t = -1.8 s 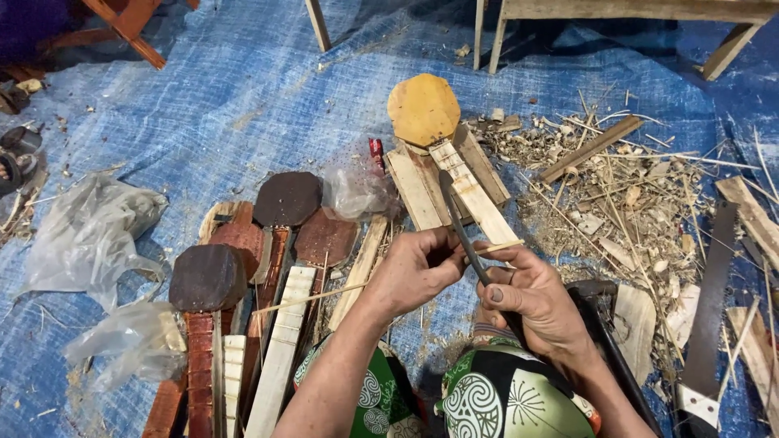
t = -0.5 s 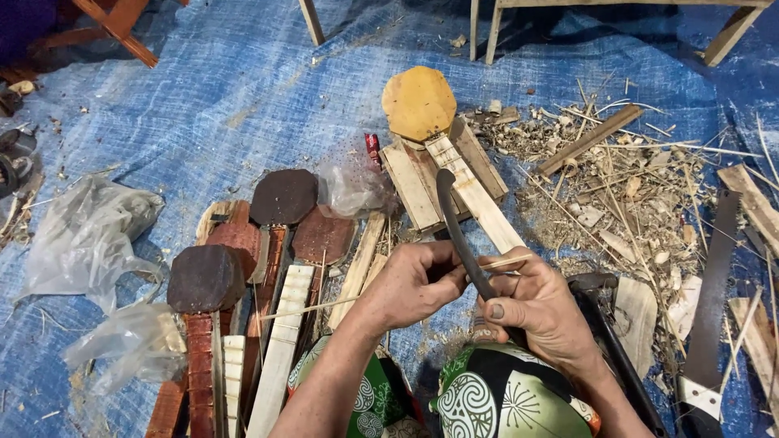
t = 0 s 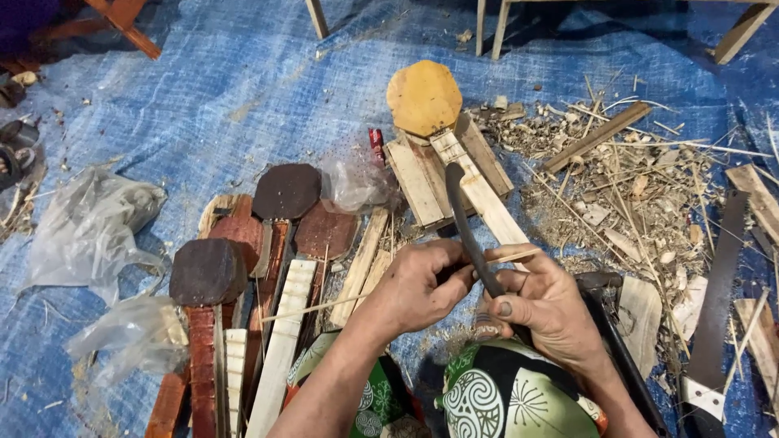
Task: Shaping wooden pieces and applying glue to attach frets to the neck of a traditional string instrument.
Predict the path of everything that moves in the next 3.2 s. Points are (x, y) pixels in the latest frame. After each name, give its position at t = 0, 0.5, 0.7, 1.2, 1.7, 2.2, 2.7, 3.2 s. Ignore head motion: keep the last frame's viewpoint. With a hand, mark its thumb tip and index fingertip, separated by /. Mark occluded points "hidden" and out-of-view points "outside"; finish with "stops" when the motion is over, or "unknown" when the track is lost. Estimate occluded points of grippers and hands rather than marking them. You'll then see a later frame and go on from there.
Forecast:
curved dark sickle knife: (484, 273) (482, 282) (484, 280) (482, 279) (480, 282) (480, 284) (525, 282) (666, 286)
long thin bamboo stick: (396, 288) (401, 295) (402, 294) (403, 293) (401, 304) (401, 303) (341, 294) (324, 290)
left hand: (466, 277)/(464, 282) (472, 284)/(474, 290) (472, 287)/(470, 292) (474, 283)/(471, 281) (475, 293)/(475, 299) (473, 291)/(473, 299) (437, 260)/(444, 259) (405, 243)/(411, 237)
right hand: (496, 308)/(489, 257) (496, 312)/(498, 272) (497, 314)/(500, 275) (496, 311)/(492, 265) (497, 319)/(505, 283) (496, 317)/(500, 276) (521, 280)/(508, 216) (645, 299)/(670, 298)

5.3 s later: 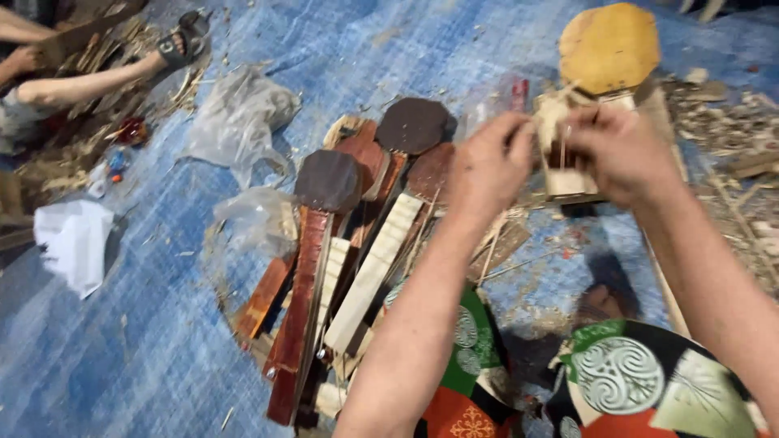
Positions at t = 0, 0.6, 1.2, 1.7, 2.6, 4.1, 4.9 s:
long thin bamboo stick: (469, 207) (451, 216) (448, 210) (452, 201) (454, 206) (451, 211) (441, 213)
short bamboo fret piece: hidden hidden hidden (565, 125) (548, 136) hidden hidden
left hand: (524, 138)/(528, 124) (525, 145)/(529, 140) (519, 144)/(520, 136) (512, 137)/(523, 111) (525, 145)/(511, 105) (525, 157)/(523, 148) (528, 152)/(531, 149)
right hand: (566, 141)/(561, 138) (548, 114)/(555, 113) (533, 126)/(547, 127) (584, 102)/(571, 109) (548, 132)/(548, 132) (562, 121)/(574, 131) (578, 110)/(584, 125)

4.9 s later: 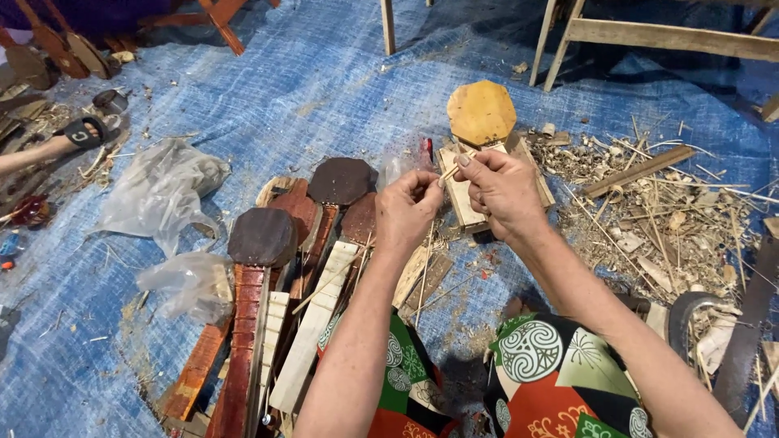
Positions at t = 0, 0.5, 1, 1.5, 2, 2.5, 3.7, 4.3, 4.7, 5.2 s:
curved dark sickle knife: (679, 331) (679, 331) (679, 331) (684, 339) (684, 342) (681, 340) (523, 204) (525, 214) stops
long thin bamboo stick: (375, 240) (373, 231) (376, 216) (383, 228) (383, 238) (382, 238) (409, 234) (422, 233) (425, 233) (429, 232)
left hand: (437, 185)/(439, 182) (423, 186)/(426, 183) (421, 182)/(424, 177) (433, 186)/(437, 186) (439, 193)/(442, 193) (435, 194)/(438, 195) (483, 214)/(485, 215) (490, 218)/(492, 218) (491, 217)/(492, 219) (496, 216)/(498, 217)
right hand: (465, 151)/(472, 162) (465, 207)/(469, 202) (502, 185)/(504, 185) (666, 347)/(692, 370) (667, 356)/(699, 386) (674, 363)/(689, 374) (520, 252)/(510, 206) (512, 258)/(511, 207) (511, 260)/(511, 214) (513, 258)/(512, 214)

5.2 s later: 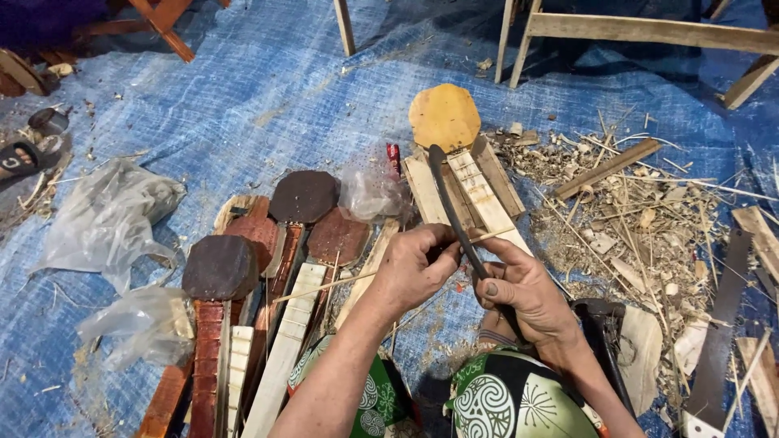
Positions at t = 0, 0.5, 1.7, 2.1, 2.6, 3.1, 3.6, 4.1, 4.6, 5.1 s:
curved dark sickle knife: (475, 260) (475, 262) (478, 262) (476, 264) (478, 269) (486, 265) (692, 304) (693, 351) (693, 382) (693, 382)
long thin bamboo stick: (389, 266) (398, 272) (405, 278) (401, 285) (401, 287) (406, 286) (384, 274) (395, 272) (419, 275) (409, 288)
left hand: (458, 246)/(461, 246) (464, 255)/(462, 258) (471, 258)/(464, 270) (472, 264)/(468, 280) (473, 267)/(469, 283) (469, 270)/(466, 273) (453, 252)/(458, 242) (472, 252)/(477, 246) (500, 250)/(507, 241) (494, 247)/(501, 241)
right hand: (479, 287)/(476, 237) (479, 289)/(478, 239) (480, 287)/(481, 239) (483, 294)/(489, 257) (482, 298)/(490, 264) (499, 281)/(492, 246) (679, 299)/(681, 307) (702, 340)/(709, 345) (536, 224)/(531, 220) (501, 243)/(507, 242)

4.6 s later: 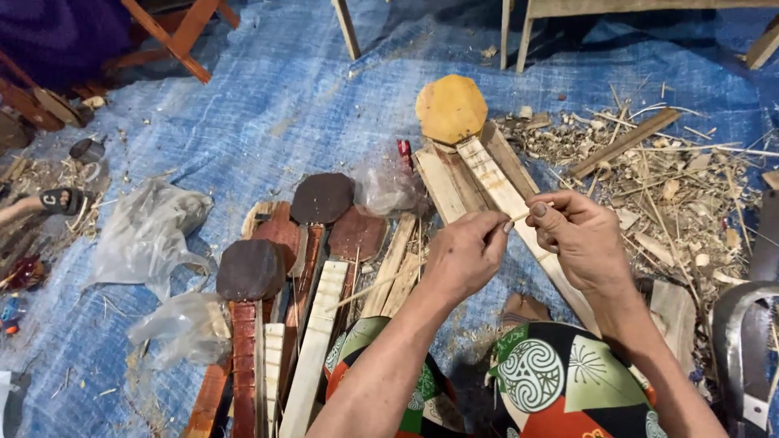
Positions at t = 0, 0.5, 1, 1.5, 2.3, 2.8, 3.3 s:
long thin bamboo stick: (428, 260) (420, 274) (327, 265) (322, 285) (287, 314) stops
short bamboo fret piece: hidden hidden (526, 257) (517, 262) (518, 269) (511, 282) (509, 253)
left hand: (503, 230)/(510, 220) (499, 227)/(506, 221) (369, 189)/(375, 177) (317, 230)/(312, 228) (420, 236)/(422, 231) (449, 205)/(454, 198) (482, 222)/(483, 219)
right hand: (539, 201)/(534, 197) (504, 223)/(509, 221) (545, 220)/(530, 235) (526, 232)/(511, 235) (525, 245)/(512, 249) (515, 265)/(507, 257) (523, 231)/(507, 232)

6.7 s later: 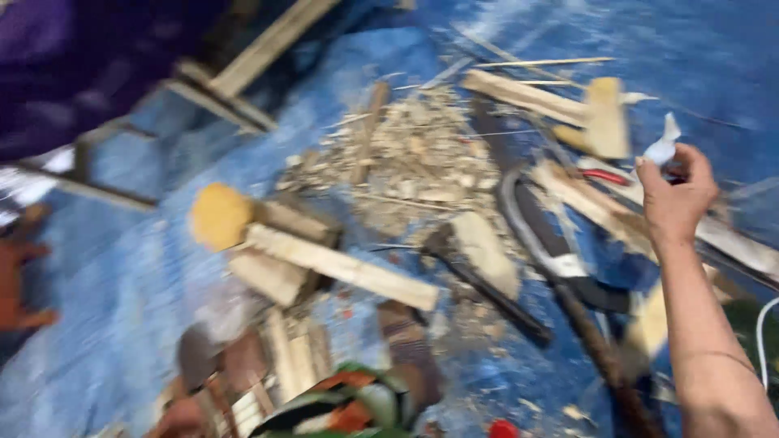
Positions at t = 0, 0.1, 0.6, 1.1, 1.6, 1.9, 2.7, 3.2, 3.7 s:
small white glue bottle: (661, 147) (600, 121) (99, 149) (190, 254) (268, 242) (286, 243) (286, 235) (280, 236) (280, 231)
translucent glue bottle cap: (671, 123) (614, 99) (62, 115) (153, 268) (221, 283) (252, 286) (256, 289) stops
left hand: (222, 423)/(222, 401) (216, 398)/(216, 375) (78, 249)/outside (152, 270)/(133, 253) (223, 281)/(219, 277) (253, 291)/(249, 284) (258, 298)/(248, 292) (256, 300)/(247, 295) (258, 303)/(250, 299)
right hand: (643, 161)/(670, 146) (583, 138)/(606, 118) (116, 180)/(94, 137) (200, 263)/(174, 242) (274, 252)/(253, 237) (295, 249)/(273, 239) (295, 240)/(277, 237) (287, 238)/(271, 238) (284, 232)/(274, 231)

